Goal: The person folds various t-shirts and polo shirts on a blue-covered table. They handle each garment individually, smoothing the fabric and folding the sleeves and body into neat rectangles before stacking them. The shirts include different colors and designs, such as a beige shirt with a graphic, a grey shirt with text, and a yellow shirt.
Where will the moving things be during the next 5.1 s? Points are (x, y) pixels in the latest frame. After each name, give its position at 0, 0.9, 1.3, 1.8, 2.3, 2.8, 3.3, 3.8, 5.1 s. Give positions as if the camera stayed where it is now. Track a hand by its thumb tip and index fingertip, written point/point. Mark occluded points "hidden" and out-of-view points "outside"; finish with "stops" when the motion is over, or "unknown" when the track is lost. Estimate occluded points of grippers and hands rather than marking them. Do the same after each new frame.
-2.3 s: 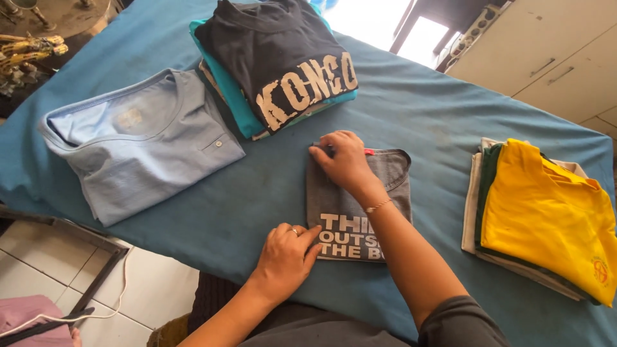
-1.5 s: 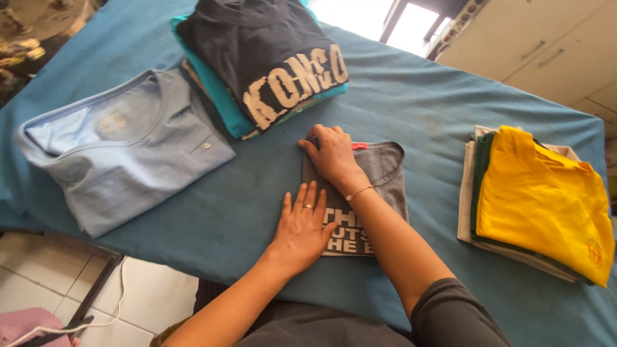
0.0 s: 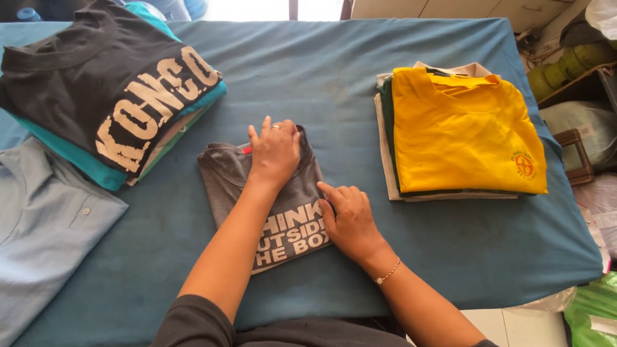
grey t-shirt with white slogan: (270, 200) (273, 205) (274, 203) (272, 204) (269, 199) (382, 141) (448, 133) (449, 131) (479, 127)
light blue t-shirt: (48, 231) (48, 231) (48, 231) (48, 231) (48, 231) (48, 231) (48, 231) (48, 231) (125, 260)
left hand: (300, 136)/(292, 135) (247, 189)/(220, 167) (238, 193)/(209, 169) (248, 198)/(222, 172) (242, 214)/(226, 186) (347, 141)/(363, 107) (437, 125)/(427, 95) (454, 146)/(444, 113) (149, 309)/(134, 276)
right hand: (322, 201)/(319, 186) (263, 190)/(284, 158) (219, 158)/(227, 149) (241, 190)/(253, 161) (311, 201)/(302, 182) (461, 140)/(446, 120) (510, 136)/(503, 127) (453, 110)/(469, 94) (171, 273)/(144, 270)

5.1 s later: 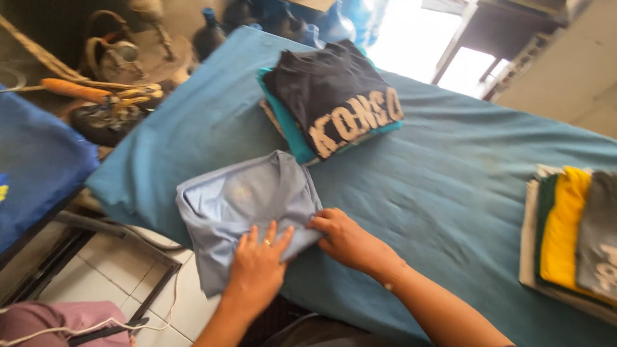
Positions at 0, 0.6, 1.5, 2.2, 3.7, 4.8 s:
light blue t-shirt: (251, 217) (430, 227) (422, 226) (429, 225) (596, 231) outside
left hand: (286, 259)/(291, 229) (442, 290)/(451, 264) (358, 251)/(367, 229) (362, 248)/(366, 230) (504, 222)/(534, 196) outside
right hand: (323, 240)/(306, 227) (467, 293)/(464, 259) (377, 160)/(386, 166) (387, 196)/(392, 195) outside outside

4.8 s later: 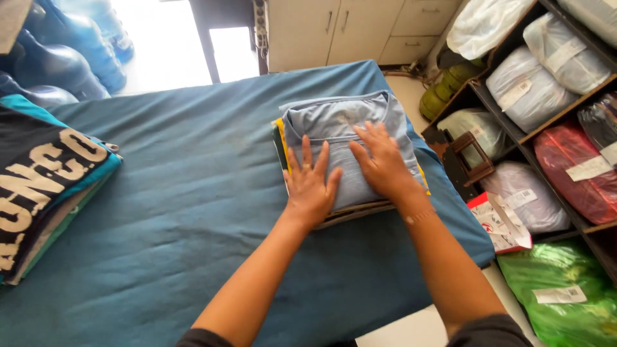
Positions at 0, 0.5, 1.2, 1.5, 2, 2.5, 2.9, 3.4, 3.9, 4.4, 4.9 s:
light blue t-shirt: (349, 149) (354, 150) (350, 93) (344, 92) stops
black KONCO t-shirt: (39, 173) (39, 173) (39, 173) (39, 173) (35, 173) (59, 159) outside outside outside (162, 233) (165, 232)
turquoise polo shirt with black collar: (72, 191) (72, 191) (72, 191) (72, 191) outside outside outside outside outside stops
stack of folded shirts with yellow shirt: (347, 173) (351, 169) (349, 120) stops
stack of folded shirts with rust-brown shirt: (53, 229) (53, 229) (53, 229) (53, 229) (14, 207) (27, 196) outside outside outside stops
left hand: (340, 171)/(326, 146) (330, 216)/(332, 168) (315, 163)/(305, 131) (250, 247)/(244, 218) outside outside outside outside outside outside/(120, 310) (121, 297)/(88, 278)
right hand: (351, 146)/(353, 130) (371, 207)/(401, 168) (358, 154)/(396, 120) (329, 202)/(350, 181) (9, 174)/(39, 133) (1, 167)/(62, 144) outside outside outside (190, 299)/(179, 274) (114, 279)/(119, 240)

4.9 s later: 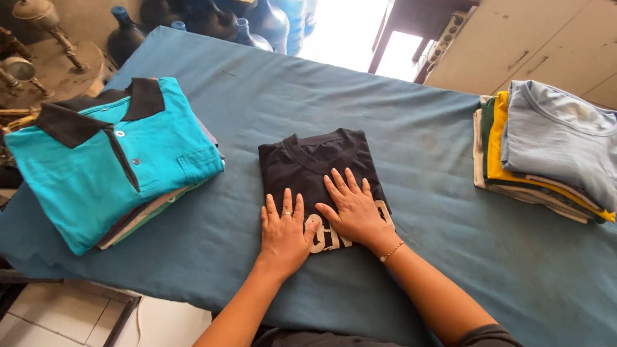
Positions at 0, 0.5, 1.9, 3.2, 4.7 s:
left hand: (318, 223)/(299, 197) (266, 153)/(264, 141) (319, 236)/(310, 207) (364, 153)/(355, 136) (296, 163)/(282, 148)
right hand: (318, 207)/(325, 180) (368, 142)/(371, 141) (286, 148)/(290, 134) (383, 210)/(390, 202) (328, 180)/(345, 157)

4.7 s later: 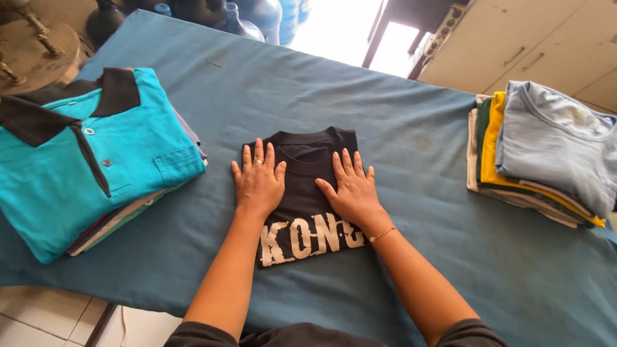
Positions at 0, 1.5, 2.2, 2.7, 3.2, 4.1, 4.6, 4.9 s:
black KONCO t-shirt: (307, 195) (302, 192) (298, 192) (297, 188) (315, 193) (317, 193) (355, 204) (460, 254)
left hand: (284, 163)/(270, 146) (257, 135)/(249, 136) (256, 139)/(252, 131) (255, 138)/(262, 127) (288, 171)/(277, 146) (292, 168)/(275, 149) (287, 199)/(289, 172) (352, 227)/(359, 202)
right hand: (317, 181)/(335, 156) (321, 147)/(328, 133) (285, 207)/(290, 184) (254, 245)/(259, 211) (292, 229)/(297, 200) (328, 157)/(344, 140) (361, 195)/(358, 181) (452, 235)/(438, 217)

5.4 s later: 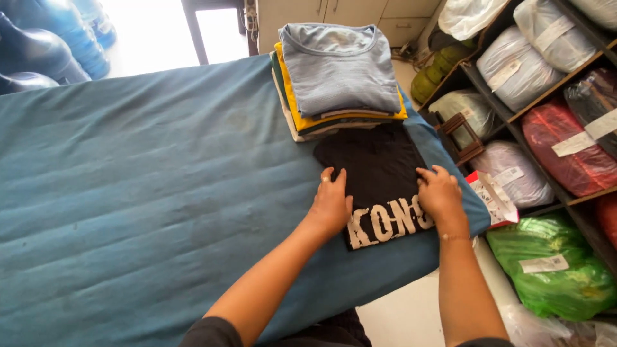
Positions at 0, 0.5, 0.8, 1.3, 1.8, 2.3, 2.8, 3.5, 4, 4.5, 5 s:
black KONCO t-shirt: (378, 185) (369, 197) (310, 210) stops
turquoise polo shirt with black collar: outside outside outside outside outside (115, 234) (144, 221) (147, 221) (148, 222) (162, 219) (140, 229)
left hand: (349, 198)/(343, 170) (348, 262)/(352, 230) (176, 282)/(148, 249) outside outside (127, 287)/(98, 261) (99, 288)/(71, 267) (110, 286)/(80, 272) (106, 288)/(56, 278) (60, 202)/(34, 201) (78, 225)/(55, 201)
right hand: (420, 179)/(418, 171) (366, 188)/(375, 170) (209, 230)/(200, 211) outside (39, 213)/outside (158, 239)/(140, 218) (20, 216)/(40, 207) (17, 226)/(31, 210) (58, 257)/(65, 224) (197, 173)/(192, 154) (164, 200)/(162, 173)

